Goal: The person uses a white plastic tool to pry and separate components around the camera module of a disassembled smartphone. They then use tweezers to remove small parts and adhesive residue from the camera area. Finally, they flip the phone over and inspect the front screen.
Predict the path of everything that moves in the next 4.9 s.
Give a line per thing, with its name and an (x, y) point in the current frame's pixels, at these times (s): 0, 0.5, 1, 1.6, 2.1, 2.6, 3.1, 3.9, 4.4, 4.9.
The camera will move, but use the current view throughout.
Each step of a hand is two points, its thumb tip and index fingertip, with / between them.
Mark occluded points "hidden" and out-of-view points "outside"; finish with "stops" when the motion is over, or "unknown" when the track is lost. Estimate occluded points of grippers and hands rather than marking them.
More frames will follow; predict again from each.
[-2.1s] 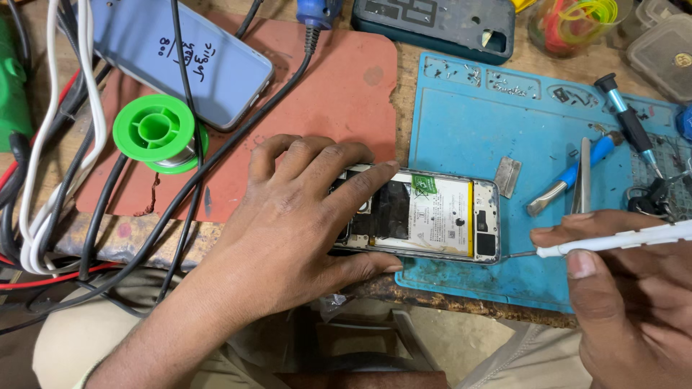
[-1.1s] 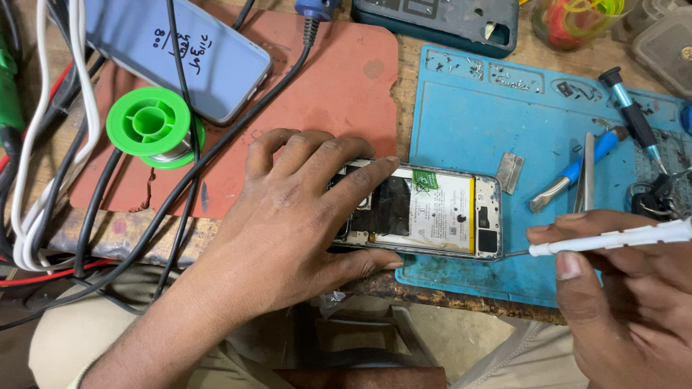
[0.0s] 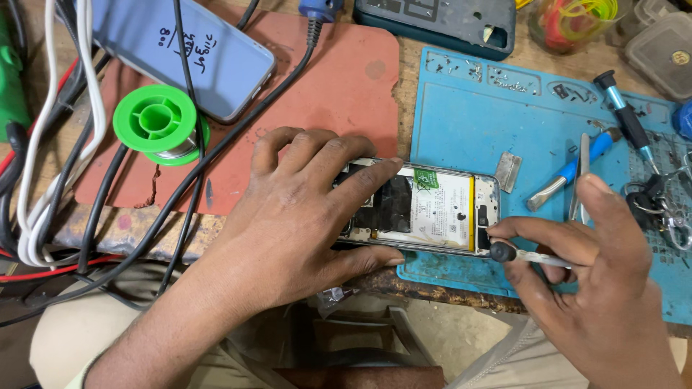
white precision screwdriver with black cap: (532, 257) (511, 279) (528, 259) (517, 242) (533, 117) outside (412, 32) (503, 68) (592, 103) (514, 138)
disassembled smartphone with exposed battery: (416, 209) (417, 208) (418, 208) (417, 207) (410, 205) (428, 211) (430, 211) (439, 215) (455, 226) (448, 224)
left hand: (395, 262)/(394, 161) (393, 264)/(390, 161) (395, 261)/(391, 160) (399, 260)/(395, 156) (363, 259)/(352, 120) (375, 260)/(374, 133) (375, 261)/(374, 140) (384, 267)/(389, 145) (401, 285)/(408, 152) (398, 286)/(402, 155)
right hand: (512, 267)/(587, 185) (505, 285)/(537, 216) (524, 263)/(578, 187) (509, 234)/(520, 185) outside (513, 1)/outside (398, 59)/(396, 10) unknown

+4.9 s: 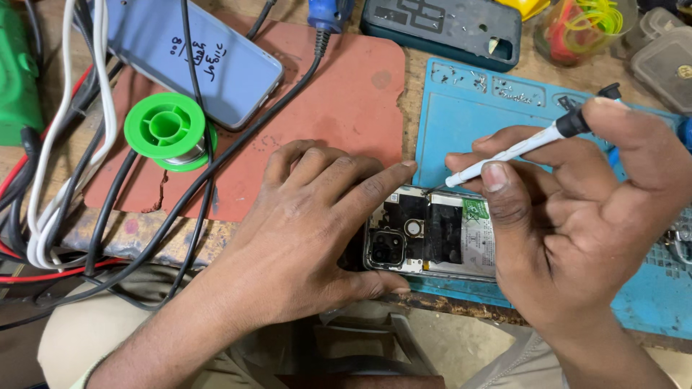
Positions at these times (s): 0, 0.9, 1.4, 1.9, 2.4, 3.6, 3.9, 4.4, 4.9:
white precision screwdriver with black cap: (519, 149) (506, 135) (498, 136) (495, 129) (500, 133) (504, 135) (541, 131) (533, 170) (531, 172)
right hand: (495, 175)/(591, 128) (462, 180)/(566, 120) (468, 169)/(565, 101) (462, 173)/(556, 102) (461, 174)/(565, 88) (466, 169)/(590, 87) (502, 170)/(628, 97) (494, 207)/(596, 152) (490, 212)/(594, 152)

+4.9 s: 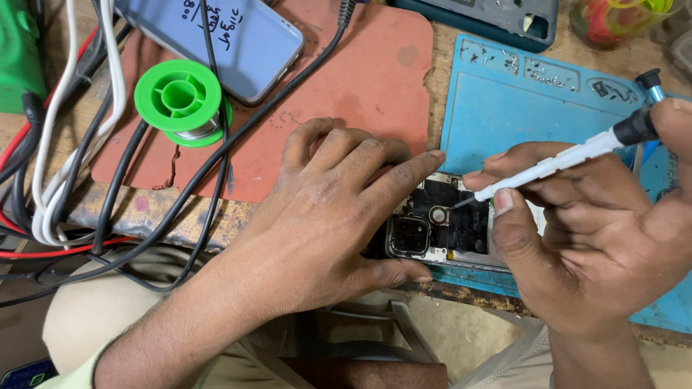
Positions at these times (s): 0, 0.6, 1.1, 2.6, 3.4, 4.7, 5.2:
white precision screwdriver with black cap: (560, 161) (546, 163) (541, 168) (542, 168) (542, 200) (550, 184) (539, 186)
right hand: (510, 202)/(634, 141) (504, 196)/(630, 128) (503, 199)/(633, 118) (488, 191)/(638, 108) (499, 212)/(640, 135) (510, 209)/(619, 144) (501, 210)/(607, 158)

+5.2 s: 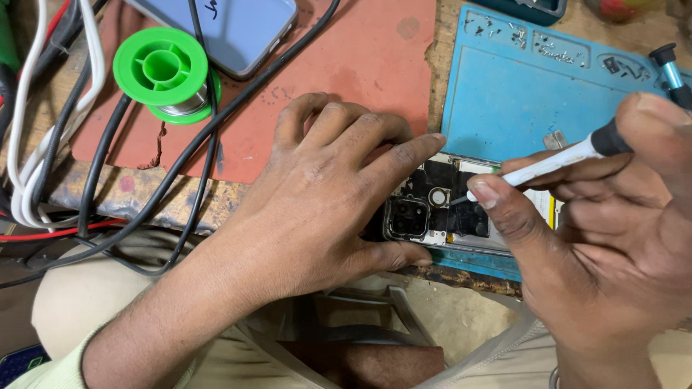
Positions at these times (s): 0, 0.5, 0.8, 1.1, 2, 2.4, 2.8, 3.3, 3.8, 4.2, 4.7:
white precision screwdriver with black cap: (544, 168) (539, 164) (549, 157) (545, 163) (556, 161) (552, 164) (561, 168) (561, 168) (582, 167) (572, 201) (564, 228)
right hand: (503, 193)/(617, 136) (480, 195)/(630, 104) (507, 194)/(652, 109) (497, 191)/(641, 105) (490, 187)/(653, 83) (492, 191)/(629, 106) (508, 187)/(547, 154) (502, 180)/(564, 132) (531, 181)/(553, 155) (523, 211)/(526, 195) (500, 223)/(522, 199)

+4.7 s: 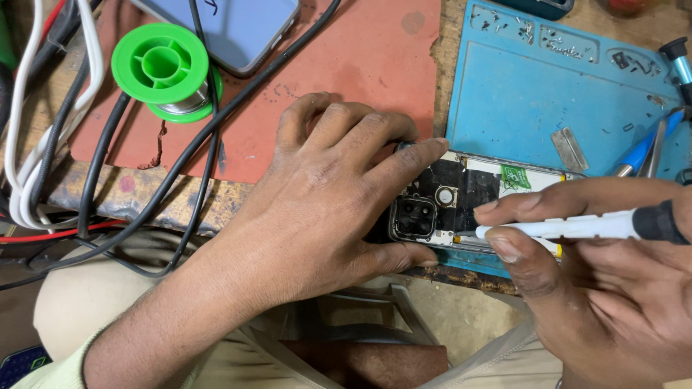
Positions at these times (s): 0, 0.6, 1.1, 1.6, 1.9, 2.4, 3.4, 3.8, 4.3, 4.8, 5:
white precision screwdriver with black cap: (573, 227) (552, 210) (566, 202) (567, 204) (565, 212) (570, 219) (602, 219) (562, 224) (535, 233) (548, 239) (549, 230)
right hand: (507, 222)/(530, 197) (519, 227)/(616, 149) (520, 220)/(565, 181) (513, 218)/(636, 135) (503, 229)/(651, 138) (529, 221)/(539, 199) (544, 219)/(543, 192) (510, 243)/(509, 203) (486, 259)/(527, 203) (497, 250)/(504, 221) (493, 242)/(515, 201)

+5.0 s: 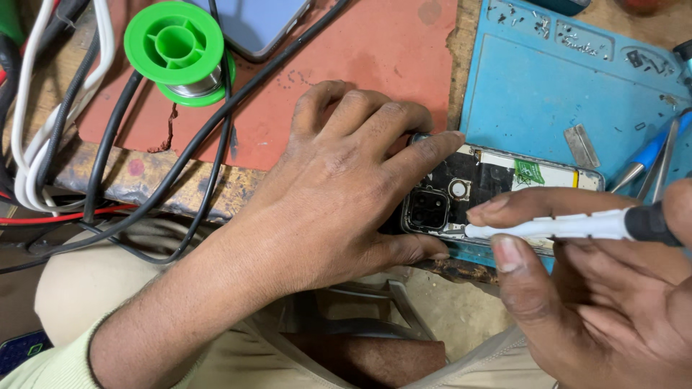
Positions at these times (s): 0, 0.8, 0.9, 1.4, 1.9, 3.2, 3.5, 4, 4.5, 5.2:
white precision screwdriver with black cap: (557, 227) (558, 211) (544, 220) (550, 221) (554, 199) (524, 195) (523, 193) (484, 198) (494, 195) (502, 189)
left hand: (430, 259)/(454, 135) (430, 260)/(452, 137) (429, 259)/(450, 137) (428, 258)/(449, 138) (429, 258)/(449, 138) (425, 256)/(452, 136) (424, 256)/(453, 135) (422, 255)/(452, 136) (397, 244)/(408, 124) (403, 275)/(409, 120)
right hand: (499, 238)/(524, 198) (496, 243)/(675, 157) (495, 239)/(673, 146) (504, 243)/(674, 139) (512, 215)/(684, 105) (488, 224)/(640, 135) (481, 222)/(644, 111) (463, 228)/(549, 149) (454, 226)/(571, 118) (459, 217)/(593, 120)

